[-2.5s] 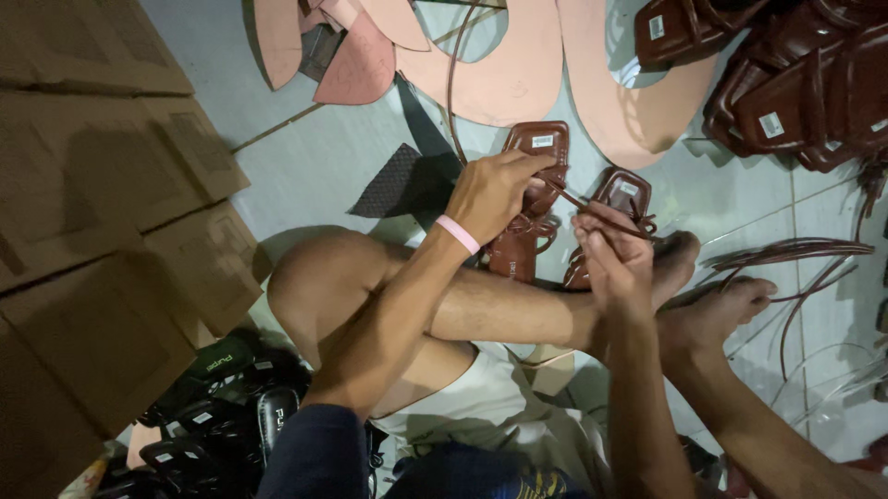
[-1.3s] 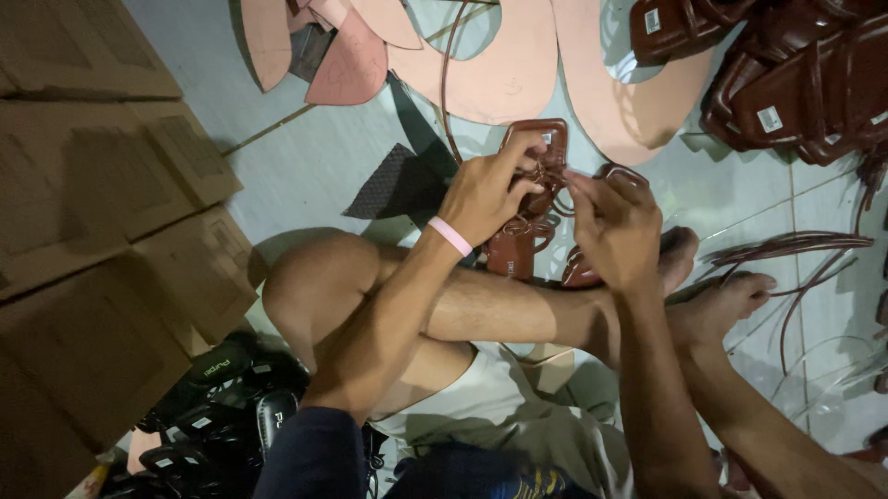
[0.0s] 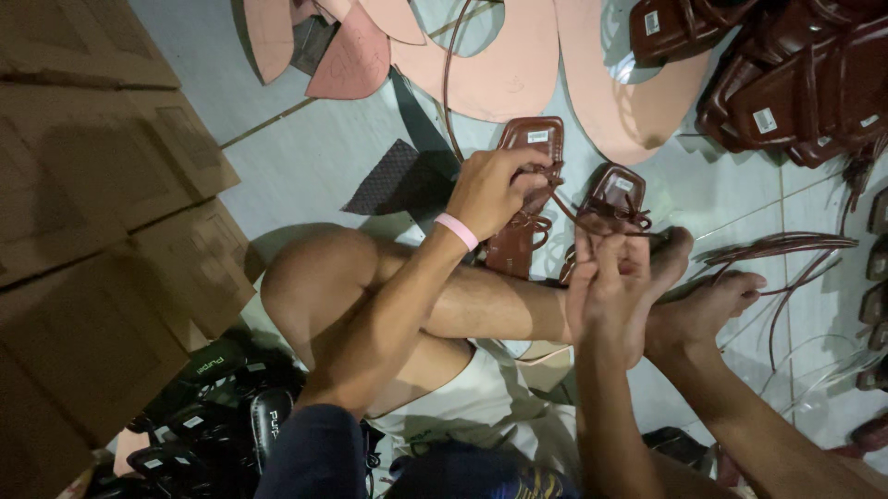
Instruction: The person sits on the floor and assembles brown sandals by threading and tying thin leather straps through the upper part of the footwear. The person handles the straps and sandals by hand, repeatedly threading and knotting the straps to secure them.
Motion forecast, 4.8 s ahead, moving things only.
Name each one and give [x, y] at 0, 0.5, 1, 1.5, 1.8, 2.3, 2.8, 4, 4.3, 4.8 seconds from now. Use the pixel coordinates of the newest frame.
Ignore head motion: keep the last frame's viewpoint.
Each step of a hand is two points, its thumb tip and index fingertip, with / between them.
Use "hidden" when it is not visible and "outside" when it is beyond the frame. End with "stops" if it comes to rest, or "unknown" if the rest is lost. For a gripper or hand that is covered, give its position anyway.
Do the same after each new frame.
thin brown leather strap: [569, 212] [556, 224] [573, 213] [563, 219] [566, 207] [564, 190] [549, 166] [547, 179] stops
left hand: [540, 178]/[546, 160] [537, 170]/[552, 157] [540, 183]/[548, 153] [543, 178]/[552, 161] [539, 192]/[547, 154] [539, 183]/[547, 159] [529, 170]/[552, 136] [529, 215]/[545, 204] [529, 185]/[534, 176] [529, 182]/[534, 178]
right hand: [613, 239]/[625, 227] [584, 262]/[588, 257] [615, 233]/[623, 225] [599, 249]/[601, 246] [616, 210]/[625, 196] [575, 178]/[575, 171] [558, 172]/[561, 152] [545, 187]/[552, 160] [547, 183]/[560, 163] [545, 183]/[559, 166]

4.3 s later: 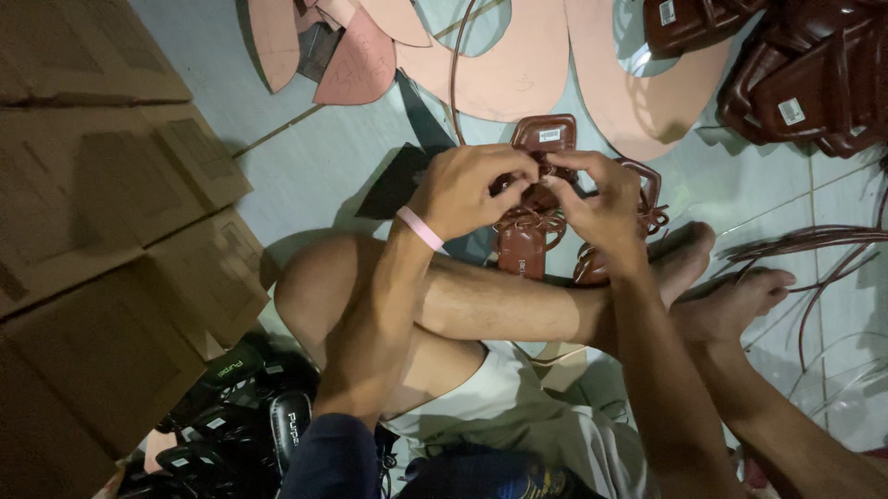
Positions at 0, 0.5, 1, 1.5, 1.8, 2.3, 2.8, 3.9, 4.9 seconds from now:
left hand: [525, 182]/[531, 172] [526, 179]/[531, 174] [534, 176]/[533, 164] [529, 174]/[535, 173] [531, 184]/[534, 138] [545, 188]/[537, 158] [533, 169]/[539, 157] [530, 162]/[525, 149] [531, 155]/[523, 150]
right hand: [546, 179]/[558, 158] [544, 179]/[557, 161] [552, 190]/[566, 138] [557, 177]/[553, 156] [558, 169]/[557, 151] [560, 160]/[558, 148] [561, 152]/[556, 143] [533, 193]/[547, 153] [530, 177]/[540, 162]

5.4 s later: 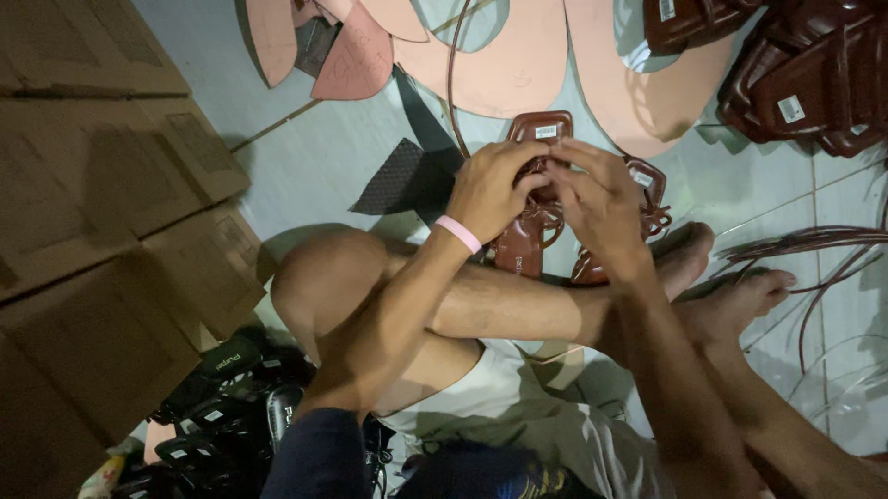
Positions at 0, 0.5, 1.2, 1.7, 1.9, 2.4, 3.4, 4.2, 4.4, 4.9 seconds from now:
left hand: [543, 177]/[545, 146] [530, 170]/[537, 156] [527, 172]/[548, 156] [536, 175]/[544, 143] [522, 181]/[544, 123] [529, 189]/[556, 122] [532, 145]/[520, 151] [541, 170]/[539, 157] [526, 163]/[531, 155] [516, 186]/[540, 131]
right hand: [556, 175]/[556, 166] [566, 175]/[562, 177] [555, 175]/[562, 168] [560, 188]/[556, 171] [603, 158]/[590, 141] [557, 169]/[551, 152] [533, 170]/[541, 157] [561, 178]/[555, 166] [567, 174]/[561, 173] [595, 166]/[580, 155]

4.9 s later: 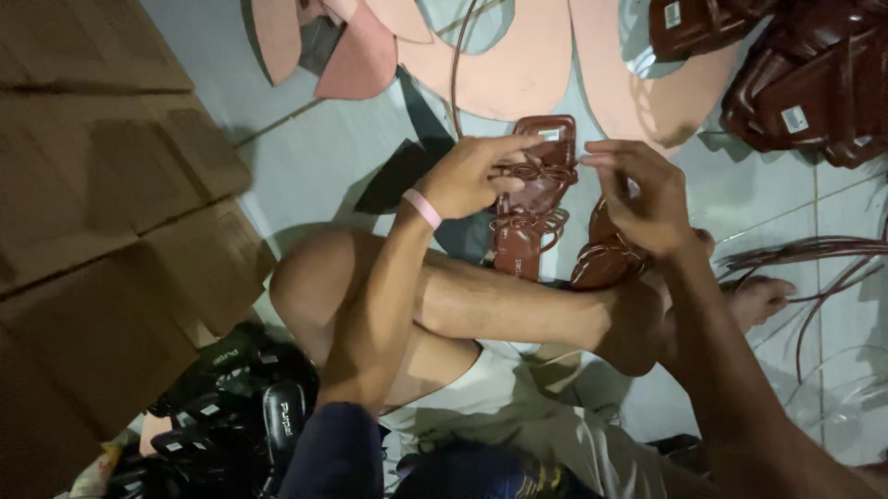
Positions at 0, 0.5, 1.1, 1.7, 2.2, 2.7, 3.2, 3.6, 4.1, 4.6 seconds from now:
brown lace-up sandal: [530, 201] [529, 200] [531, 199] [531, 197] [531, 197] [532, 212] [448, 332] [362, 349] [460, 318] [432, 383]
brown lace-up sandal: [613, 236] [613, 236] [613, 236] [613, 236] [613, 236] [613, 236] [528, 328] [556, 317] [584, 311] [601, 384]
left hand: [521, 188]/[546, 134] [529, 198]/[551, 146] [548, 175]/[542, 155] [529, 201]/[542, 143] [541, 183]/[536, 160] [522, 175]/[517, 125] [438, 336]/[413, 300] [366, 350]/[276, 358] [533, 360]/[418, 310] [500, 414]/[381, 351]
right hand: [600, 169]/[586, 158] [563, 169]/[550, 155] [567, 161]/[556, 155] [585, 150]/[580, 136] [560, 172]/[564, 165] [677, 214]/[701, 187] [521, 338]/[541, 260] [555, 301]/[596, 263] [592, 312]/[597, 280] outside

